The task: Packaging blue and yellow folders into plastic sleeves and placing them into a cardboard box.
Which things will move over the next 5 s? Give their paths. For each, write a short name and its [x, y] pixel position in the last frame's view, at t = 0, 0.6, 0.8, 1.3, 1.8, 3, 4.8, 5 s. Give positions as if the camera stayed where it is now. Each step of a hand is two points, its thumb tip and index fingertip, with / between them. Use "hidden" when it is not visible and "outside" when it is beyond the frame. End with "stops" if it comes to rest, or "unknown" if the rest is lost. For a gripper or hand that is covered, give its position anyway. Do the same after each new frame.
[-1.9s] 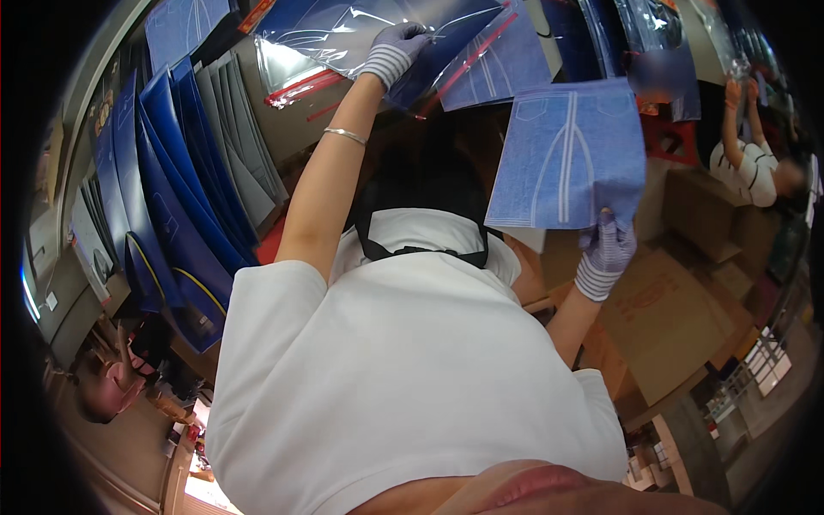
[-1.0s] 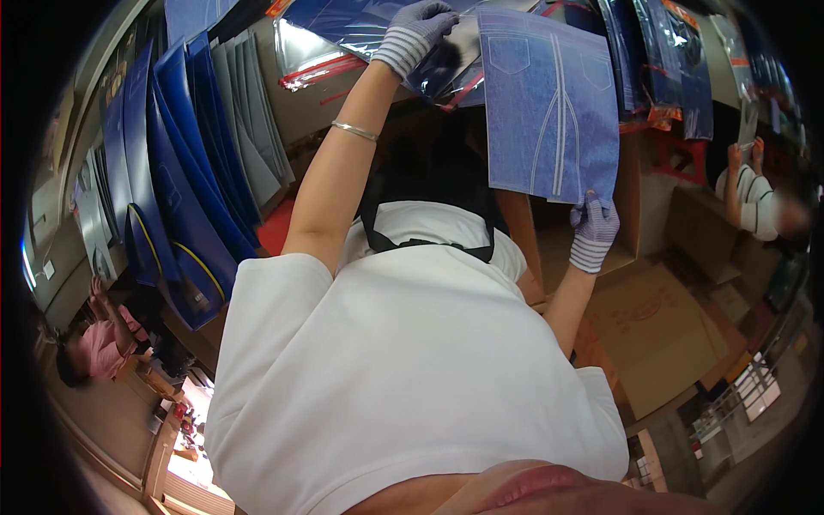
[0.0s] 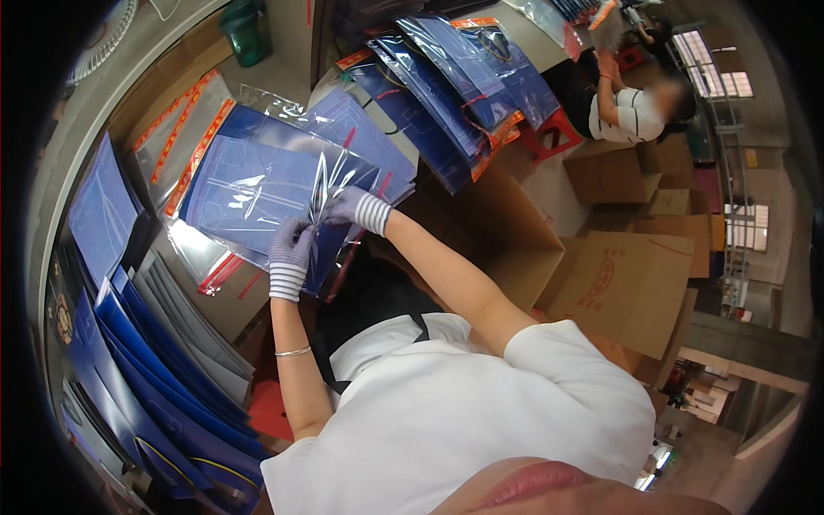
light blue jeans-print sheet: [255, 193] [275, 210] [281, 210] [271, 229] [260, 235] hidden [469, 89] [459, 92]
plastic sleeve containing a dark blue folder: [270, 187] [291, 216] [296, 217] [284, 235] [274, 239] [431, 252] [458, 96] [446, 108]
left hand: [311, 230]/[310, 227] [298, 298]/[309, 295] [298, 293]/[311, 290] [281, 310]/[287, 309] [263, 309]/[281, 293] [378, 245]/[378, 236] [409, 113]/[412, 101] [416, 113]/[408, 116]
right hand: [326, 211]/[313, 197] [329, 254]/[323, 247] [319, 289]/[311, 283] [341, 236]/[342, 232] [362, 289]/[351, 289] [528, 217]/[525, 206] [529, 135]/[528, 134] [490, 78]/[492, 73]

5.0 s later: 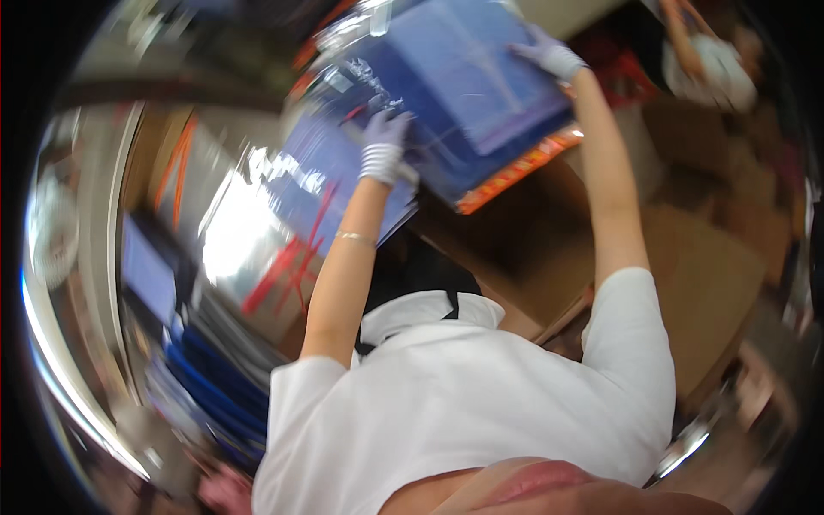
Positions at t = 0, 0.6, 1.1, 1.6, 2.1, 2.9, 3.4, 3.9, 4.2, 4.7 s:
light blue jeans-print sheet: [466, 71] [487, 82] [496, 97] [487, 128] [539, 79] hidden hidden hidden hidden hidden
plastic sleeve containing a dark blue folder: [451, 97] [465, 102] [476, 103] [469, 128] [519, 95] hidden hidden hidden hidden hidden
stack of packaged blue folders: [418, 90] [423, 100] [452, 70] [463, 94] [489, 83] [334, 231] [315, 143] [341, 139] [337, 135] [400, 144]
left hand: [408, 116]/[404, 115] [401, 131]/[396, 123] [398, 105]/[388, 97] [408, 100]/[380, 98] [434, 70]/[421, 61] [268, 240]/[251, 227] [272, 236]/[269, 227] [278, 213]/[276, 202] [274, 210]/[271, 200] [294, 237]/[292, 217]
right hand: [508, 45]/[518, 29] [500, 65]/[507, 54] [529, 84]/[521, 85] [528, 126]/[514, 124] [583, 71]/[588, 51] unknown

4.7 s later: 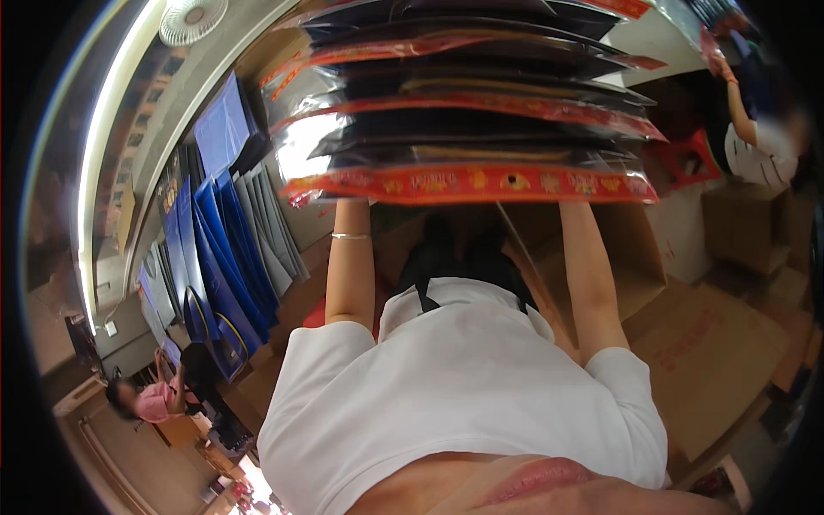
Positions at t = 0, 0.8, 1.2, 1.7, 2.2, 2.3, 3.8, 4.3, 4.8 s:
light blue jeans-print sheet: hidden hidden [588, 230] [540, 228] [533, 214] [523, 202] hidden hidden hidden
plastic sleeve containing a dark blue folder: hidden hidden [596, 230] [538, 224] [532, 215] [519, 203] hidden hidden hidden
stack of packaged blue folders: [470, 109] [624, 175] [630, 222] [543, 223] [531, 218] [518, 206] hidden hidden hidden
blue shirt-print folder with yellow collar: [187, 264] [187, 264] [187, 264] [187, 264] [187, 264] [187, 264] [187, 264] [184, 237] [159, 255]
left hand: [360, 143]/[366, 130] [512, 57]/[529, 60] [591, 188]/[593, 171] [540, 192]/[529, 186] [531, 202]/[536, 189] [517, 207]/[523, 194] [288, 270]/[282, 262] [207, 249]/[196, 246] [157, 289]/[150, 279]
right hand: [524, 106]/[533, 87] [645, 212]/[661, 209] [608, 264]/[608, 264] [558, 239]/[555, 249] [546, 236]/[539, 241] [535, 224]/[523, 226] [619, 233]/[616, 222] [546, 246]/[544, 245] [538, 220]/[535, 220]

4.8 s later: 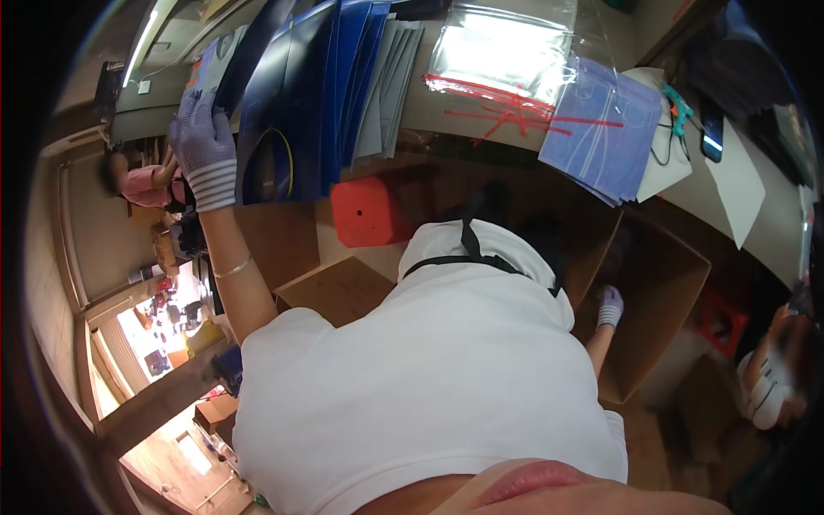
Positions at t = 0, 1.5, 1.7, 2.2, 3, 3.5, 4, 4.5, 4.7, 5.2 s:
blue shirt-print folder with yellow collar: [245, 64] [707, 251] [663, 238] [599, 174] [668, 243] [641, 242] [576, 213] [588, 182] [602, 162] [610, 158]
left hand: [215, 107]/[212, 89] [572, 98]/[571, 92] [575, 102]/[575, 100] [546, 57]/[546, 57] [586, 107]/[590, 99] [561, 93]/[558, 93] [557, 84]/[559, 87] [535, 67]/[533, 64] [542, 89]/[536, 78] [502, 85]/[498, 81]
right hand: [606, 290]/[604, 287] [660, 346]/[674, 348] [633, 334]/[654, 335] [595, 268]/[608, 255] [638, 336]/[654, 334] [636, 331]/[649, 323] [622, 296]/[627, 287] [629, 263]/[627, 255] [630, 240]/[631, 234] [628, 235]/[632, 228]

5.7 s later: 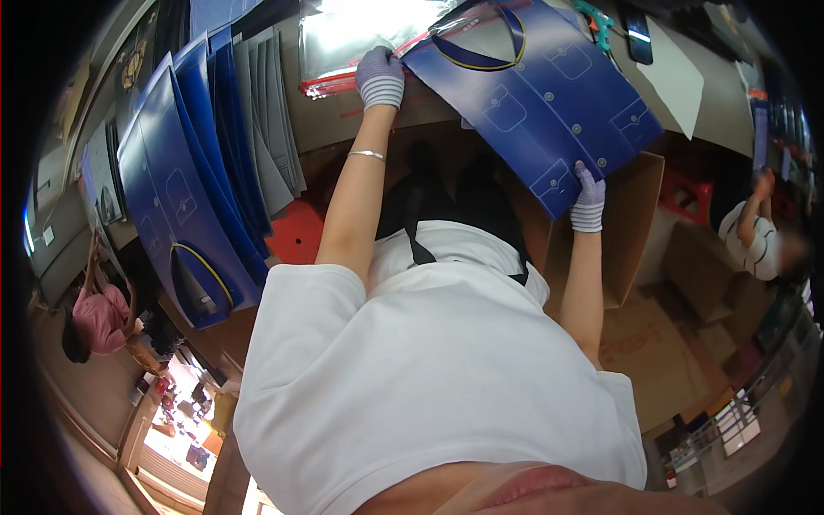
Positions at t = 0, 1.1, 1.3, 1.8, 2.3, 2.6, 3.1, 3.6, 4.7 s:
blue shirt-print folder with yellow collar: [538, 98] [506, 85] [500, 83] [518, 74] [517, 80] [517, 68] [483, 82] [482, 61] [408, 48]
clear plastic sleeve with red strip: [380, 26] [375, 19] [367, 26] [366, 27] [375, 18] [414, 7] [408, 11] [464, 21] [406, 45]
left hand: [394, 55]/[388, 56] [392, 54]/[369, 37] [373, 66]/[358, 57] [379, 49]/[371, 47] [373, 46]/[370, 45] [412, 55]/[407, 56] [382, 54]/[381, 53] [418, 97]/[417, 97] [397, 136]/[398, 127]
right hand: [579, 164]/[580, 153] [545, 152]/[547, 141] [552, 145]/[551, 135] [567, 136]/[563, 127] [561, 146]/[559, 138] [545, 140]/[543, 132] [531, 10]/[533, 9] [555, 32]/[558, 30] [512, 118]/[514, 106]

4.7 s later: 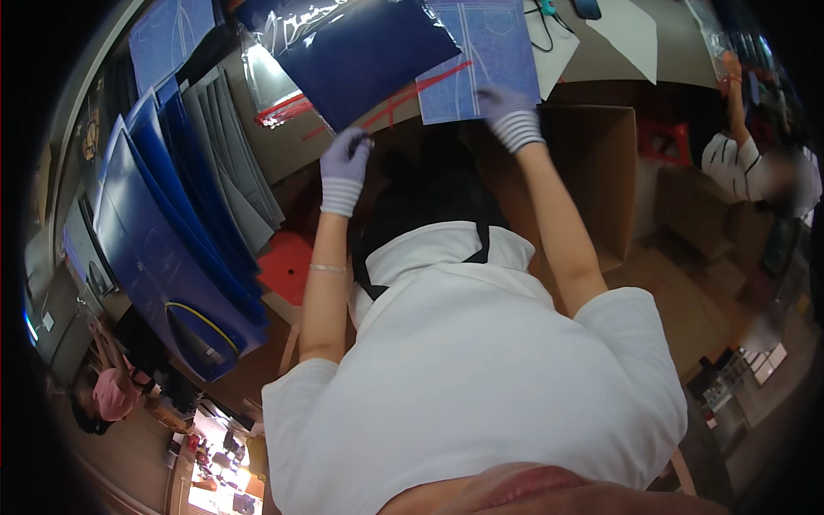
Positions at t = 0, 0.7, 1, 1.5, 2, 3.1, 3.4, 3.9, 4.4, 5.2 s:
blue shirt-print folder with yellow collar: [360, 51] [386, 31] [388, 16] [424, 59] [410, 84] [392, 90] [382, 71] [427, 42] [612, 10] [636, 38]
clear plastic sleeve with red strip: [358, 49] [386, 33] [387, 18] [425, 62] [410, 84] [392, 90] [382, 71] [427, 42] [612, 10] [636, 38]
light blue jeans-print sheet: [479, 58] [567, 92] [485, 126] [416, 41] [415, 51] [401, 61] [381, 46] [419, 3] outside [637, 21]
blue shirt-print folder with yellow collar: [161, 251] [161, 251] [161, 251] [161, 251] [161, 251] [161, 251] [161, 251] [161, 251] [161, 251] [79, 284]
left hand: [367, 142]/[366, 133] [391, 47]/[389, 47] [422, 40]/[420, 37] [439, 87]/[435, 79] [350, 159]/[361, 161] [351, 146]/[374, 140] [297, 154]/[300, 131] [280, 151]/[296, 130] [305, 132]/[305, 123] [102, 383]/[79, 361]
right hand: [479, 101]/[479, 90] [612, 152]/[604, 150] [544, 168]/[538, 168] [502, 61]/[485, 50] [430, 152]/[425, 145] [476, 193]/[463, 185] [446, 90]/[440, 91] [474, 19]/[472, 5] [614, 51]/[610, 31] [461, 11]/[416, 33]

